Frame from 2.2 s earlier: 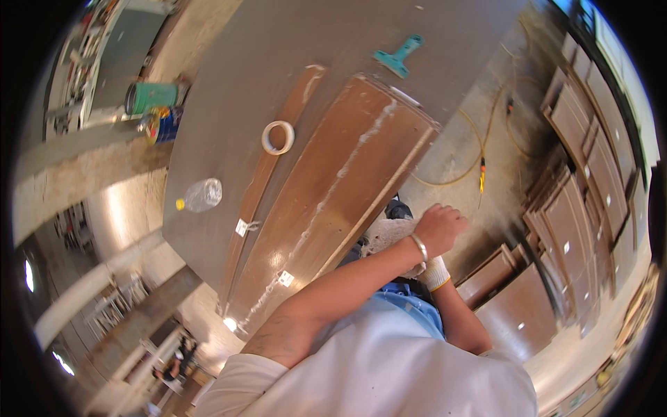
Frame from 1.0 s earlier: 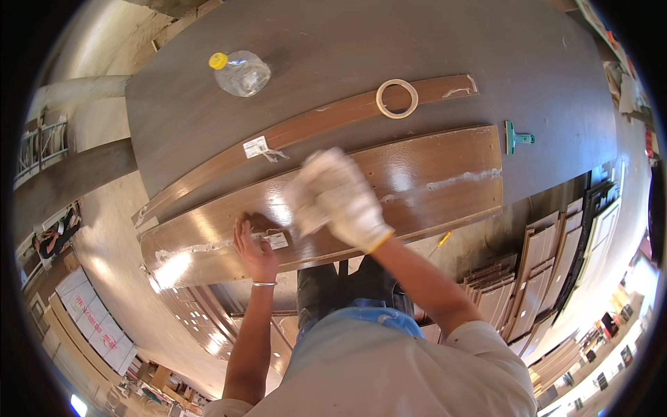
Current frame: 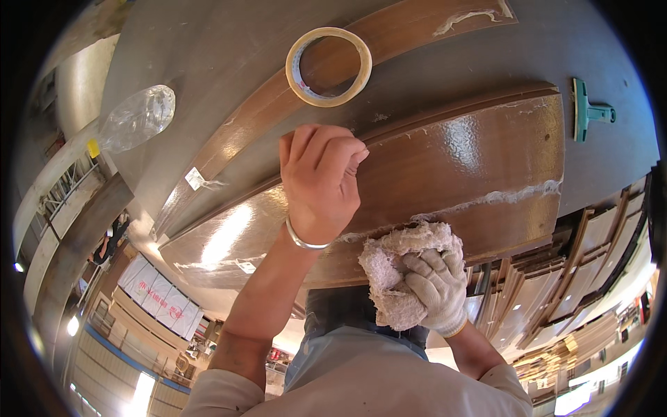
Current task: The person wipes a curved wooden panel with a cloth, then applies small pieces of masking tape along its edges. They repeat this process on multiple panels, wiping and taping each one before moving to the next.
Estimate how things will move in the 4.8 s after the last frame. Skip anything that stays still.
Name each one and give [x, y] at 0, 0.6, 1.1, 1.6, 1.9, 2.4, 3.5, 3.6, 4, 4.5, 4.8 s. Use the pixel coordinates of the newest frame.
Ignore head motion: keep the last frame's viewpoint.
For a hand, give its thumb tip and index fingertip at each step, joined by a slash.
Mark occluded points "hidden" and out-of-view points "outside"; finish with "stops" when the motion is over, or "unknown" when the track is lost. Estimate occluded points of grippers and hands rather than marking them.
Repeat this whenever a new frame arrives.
white wiping cloth: [404, 271] [440, 214] [235, 216] [180, 239] [188, 257] [217, 278] [529, 275] [389, 264] [354, 245] [452, 238] [278, 278]
left hand: [356, 146]/[359, 146] [260, 185]/[249, 163] [251, 255]/[219, 240] [222, 261]/[209, 254] [224, 257]/[212, 248] [216, 258]/[210, 242] [266, 273]/[238, 268] [272, 270]/[240, 263] [268, 272]/[241, 262] [271, 267]/[246, 252] [232, 241]/[230, 230]
right hand: [401, 288]/[412, 284] [436, 232]/[448, 211] [250, 230]/[250, 218] [185, 245]/[176, 246] [191, 264]/[185, 264] [214, 280]/[215, 279] [509, 265]/[529, 249] [386, 275]/[397, 247] [358, 258]/[355, 239] [444, 249]/[450, 233] [288, 294]/[286, 273]

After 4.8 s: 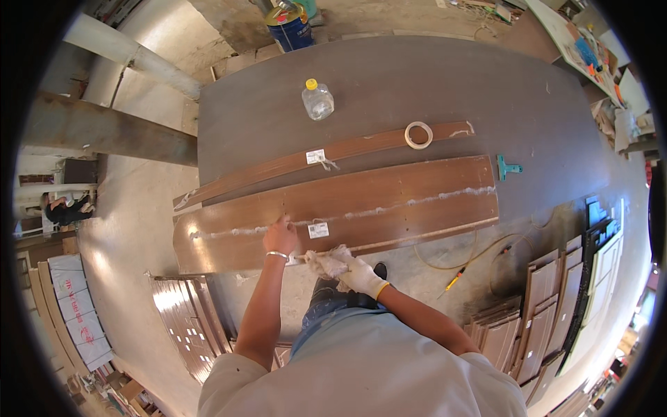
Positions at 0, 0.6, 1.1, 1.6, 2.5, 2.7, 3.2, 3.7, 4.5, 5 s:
white wiping cloth: [327, 262] [333, 231] [326, 221] stops
roll of masking tape: [418, 134] [419, 134] [451, 173] [536, 289] [539, 278] [531, 276] [524, 277] [522, 281] [520, 283] [514, 282]
left hand: [290, 225]/[289, 219] [398, 155]/[411, 146] [427, 183]/[429, 180] [497, 281]/[500, 257] [507, 272]/[514, 262] [500, 272]/[504, 265] [489, 270]/[494, 264] [488, 278]/[492, 273] [480, 277]/[488, 277] [479, 273]/[483, 277]
right hand: [338, 272]/[337, 257] [355, 261]/[352, 236] [459, 242]/[467, 216] [504, 277]/[507, 251] [494, 282]/[505, 265] [485, 282]/[493, 267] [481, 283]/[487, 275] [477, 287]/[484, 280] [476, 289]/[482, 287] [472, 288]/[477, 284]

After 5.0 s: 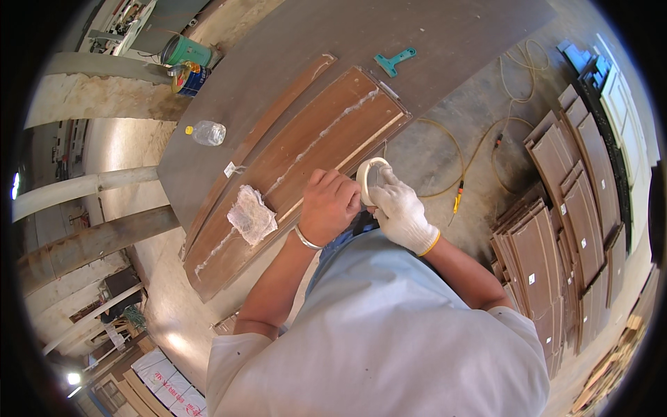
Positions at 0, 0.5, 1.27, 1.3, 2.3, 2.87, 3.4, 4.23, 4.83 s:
roll of masking tape: [373, 180] [386, 186] [370, 211] [369, 209] [373, 166] [376, 163] [365, 155] [375, 153] [374, 150]
left hand: [355, 190]/[355, 193] [366, 198]/[362, 188] [366, 205]/[363, 202] [365, 203]/[362, 201] [362, 169]/[364, 164] [369, 170]/[367, 165] [360, 167]/[361, 159] [357, 166]/[361, 160] [357, 162]/[362, 155]
right hand: [374, 208]/[374, 201] [381, 204]/[384, 198] [373, 216]/[370, 205] [373, 215]/[370, 204] [368, 179]/[377, 164] [372, 187]/[386, 160] [366, 173]/[369, 158] [369, 176]/[368, 172] [365, 169]/[368, 165]

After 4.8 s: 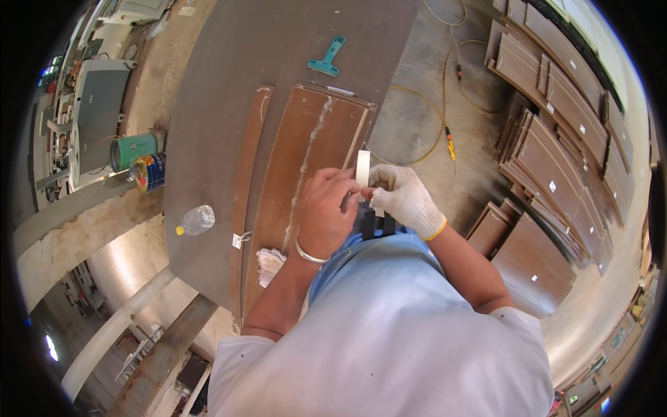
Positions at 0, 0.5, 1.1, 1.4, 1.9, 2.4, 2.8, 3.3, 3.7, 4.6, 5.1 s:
roll of masking tape: [364, 173] [362, 173] [370, 187] [373, 190] [365, 182] [358, 191] [362, 186] [363, 182] [379, 198] stops
small piece of masking tape: hidden hidden hidden hidden hidden hidden hidden [349, 143] [367, 120] stops
left hand: [355, 195]/[356, 189] [356, 195]/[357, 190] [357, 199]/[358, 198] [356, 201]/[355, 199] [348, 191]/[348, 189] [342, 179]/[339, 176] [354, 173]/[346, 167] [335, 151]/[327, 145] [359, 131]/[358, 113] [360, 131]/[365, 120] [362, 133]/[369, 122]
right hand: [364, 195]/[364, 187] [365, 187]/[359, 181] [372, 169]/[363, 171] [375, 169]/[366, 174] [367, 192]/[353, 185] [356, 189]/[351, 198] [363, 183]/[358, 192] [373, 178]/[364, 184] [387, 191]/[377, 197] [381, 195]/[373, 201] [382, 195]/[375, 203]

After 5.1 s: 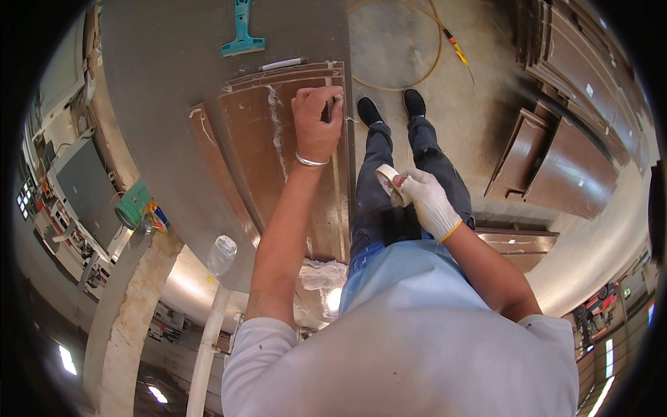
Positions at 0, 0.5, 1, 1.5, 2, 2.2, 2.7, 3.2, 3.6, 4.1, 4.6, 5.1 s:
roll of masking tape: [392, 186] [389, 186] [388, 184] [404, 178] [421, 183] [432, 185] [403, 239] [345, 263] [333, 243] [310, 245] [286, 247] [280, 232]
left hand: [339, 103]/[340, 90] [341, 103]/[346, 84] [334, 68]/[323, 62] [349, 91]/[311, 54] [334, 70]/[304, 59] [335, 82]/[288, 65] [391, 266]/[374, 260] [353, 273]/[341, 273] [340, 251]/[334, 250] [313, 249]/[310, 250] [289, 254]/[284, 254] [279, 252]/[280, 251]
right hand: [396, 176]/[390, 186] [392, 174]/[388, 185] [395, 174]/[388, 182] [415, 167]/[404, 171] [431, 176]/[421, 175] [444, 202]/[432, 186] [438, 246]/[415, 254] [378, 267]/[352, 280] [362, 257]/[336, 261] [338, 259]/[314, 259] [308, 252]/[292, 251] [298, 231]/[288, 226]

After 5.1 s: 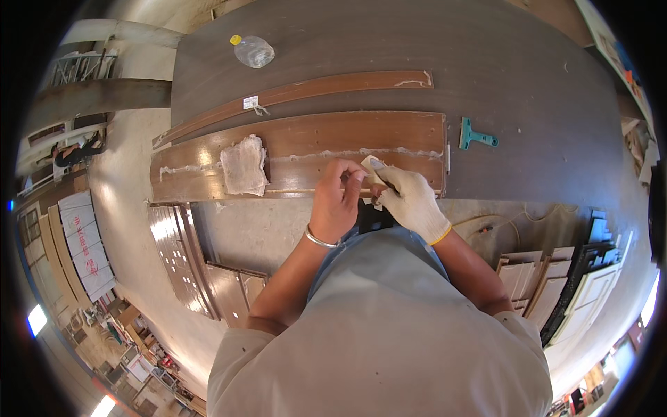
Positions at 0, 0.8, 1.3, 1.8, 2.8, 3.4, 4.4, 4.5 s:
roll of masking tape: [376, 175] [367, 178] [367, 161] [363, 154] [363, 176] [384, 158] [384, 123] [384, 124]
left hand: [358, 172]/[356, 172] [359, 179]/[344, 155] [352, 175]/[350, 154] [337, 166]/[343, 156] [352, 172]/[349, 171] [343, 139]/[342, 137] [348, 143]/[353, 142] [348, 145]/[353, 143]
right hand: [380, 191]/[374, 178] [371, 185]/[365, 174] [368, 180]/[366, 174] [361, 170]/[361, 162] [363, 174]/[358, 178] [391, 148]/[384, 157] [358, 142]/[359, 139] [359, 142]/[360, 141]

